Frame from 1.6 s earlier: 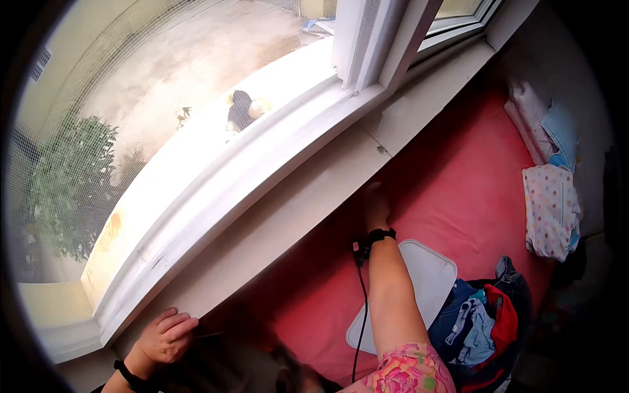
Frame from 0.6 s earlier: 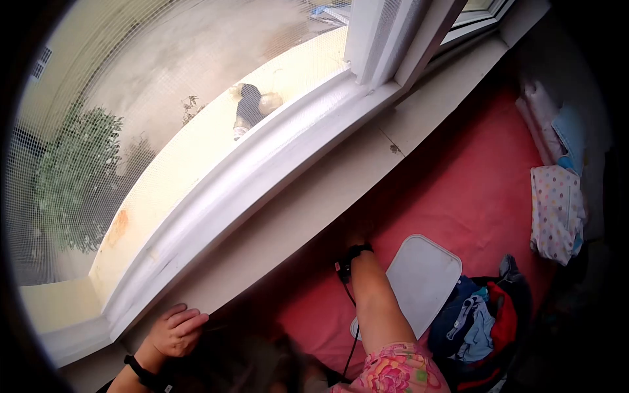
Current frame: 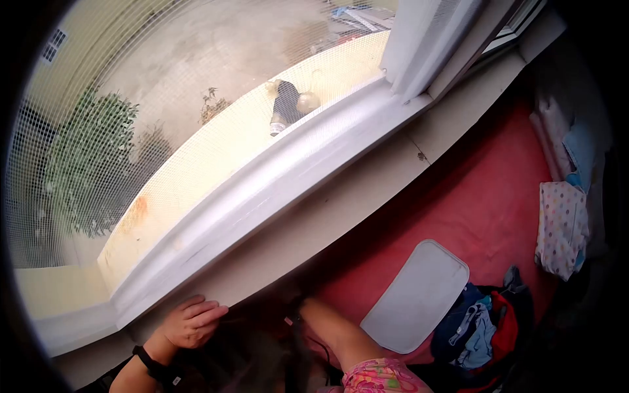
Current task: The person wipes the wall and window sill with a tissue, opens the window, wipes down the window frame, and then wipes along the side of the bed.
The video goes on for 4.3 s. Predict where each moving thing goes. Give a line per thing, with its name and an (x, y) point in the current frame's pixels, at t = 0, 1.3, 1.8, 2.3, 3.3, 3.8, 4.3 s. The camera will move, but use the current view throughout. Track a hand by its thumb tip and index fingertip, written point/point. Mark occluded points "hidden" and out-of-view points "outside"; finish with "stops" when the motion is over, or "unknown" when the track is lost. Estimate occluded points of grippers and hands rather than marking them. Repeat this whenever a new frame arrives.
crumpled white tissue: hidden (354, 229) (346, 243) (336, 262) (382, 234) hidden hidden
right hand: (263, 302)/(264, 297) (360, 227)/(362, 226) (333, 246)/(334, 242) (349, 260)/(349, 248) (400, 220)/(395, 213) (401, 208)/(401, 209) (378, 196)/(381, 197)

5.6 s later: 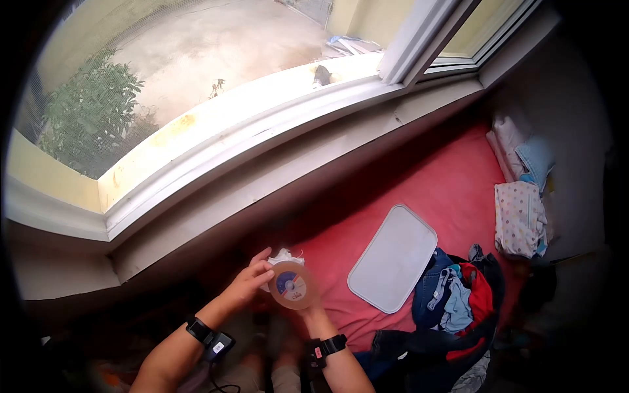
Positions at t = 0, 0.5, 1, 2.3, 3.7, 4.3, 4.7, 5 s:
crumpled white tissue: (284, 257) (293, 282) (327, 220) hidden hidden (306, 225) (312, 210) (319, 215)
brown disc with blue label: (292, 285) (310, 284) (378, 255) stops
left hand: (272, 274)/(275, 276) (295, 276)/(296, 278) (325, 221)/(323, 207) (307, 221)/(311, 224) (297, 235)/(299, 241) (304, 219)/(305, 206) (312, 208)/(312, 208) (319, 217)/(320, 217)
right hand: (292, 275)/(289, 264) (310, 295)/(305, 294) (379, 258)/(380, 260) (373, 258)/(384, 265) (374, 260)/(384, 260) stops

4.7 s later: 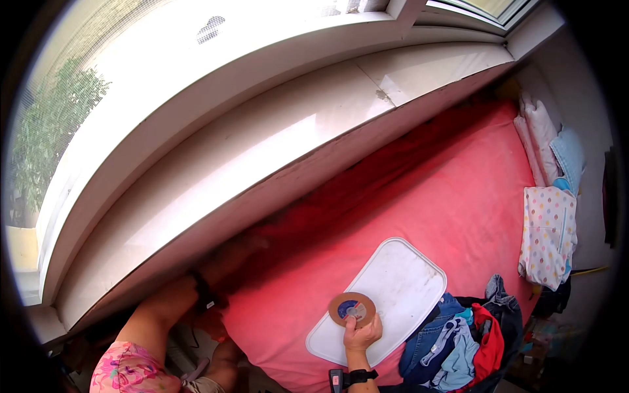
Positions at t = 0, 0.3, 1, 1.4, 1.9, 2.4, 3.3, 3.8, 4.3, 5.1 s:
crumpled white tissue: (260, 243) (275, 246) (307, 226) (297, 231) (285, 236) (244, 273) (201, 309) (187, 308) (206, 270) hidden
left hand: (260, 242)/(262, 239) (274, 250)/(279, 247) (307, 222)/(309, 227) (250, 263)/(253, 263) (284, 222)/(287, 218) (251, 261)/(259, 269) (202, 301)/(208, 300) (192, 304)/(194, 296) (204, 274)/(209, 270) (201, 309)/(204, 309)

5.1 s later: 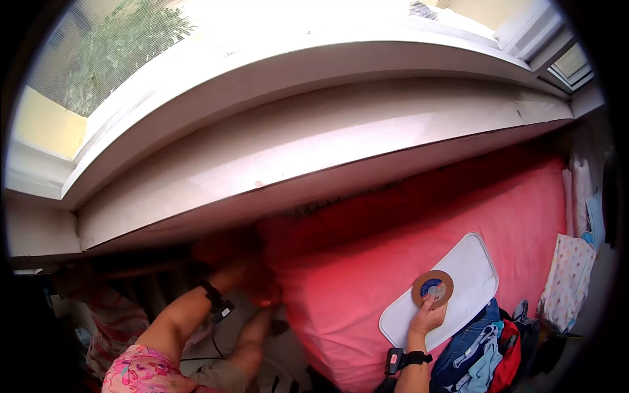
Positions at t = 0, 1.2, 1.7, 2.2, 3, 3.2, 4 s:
crumpled white tissue: hidden (321, 285) (407, 264) (357, 283) (275, 304) (350, 347) (378, 311)
left hand: (256, 268)/(258, 268) (309, 301)/(319, 298) (392, 272)/(408, 269) (265, 319)/(273, 313) (296, 334)/(301, 326) (339, 369)/(356, 363) (364, 330)/(380, 325)

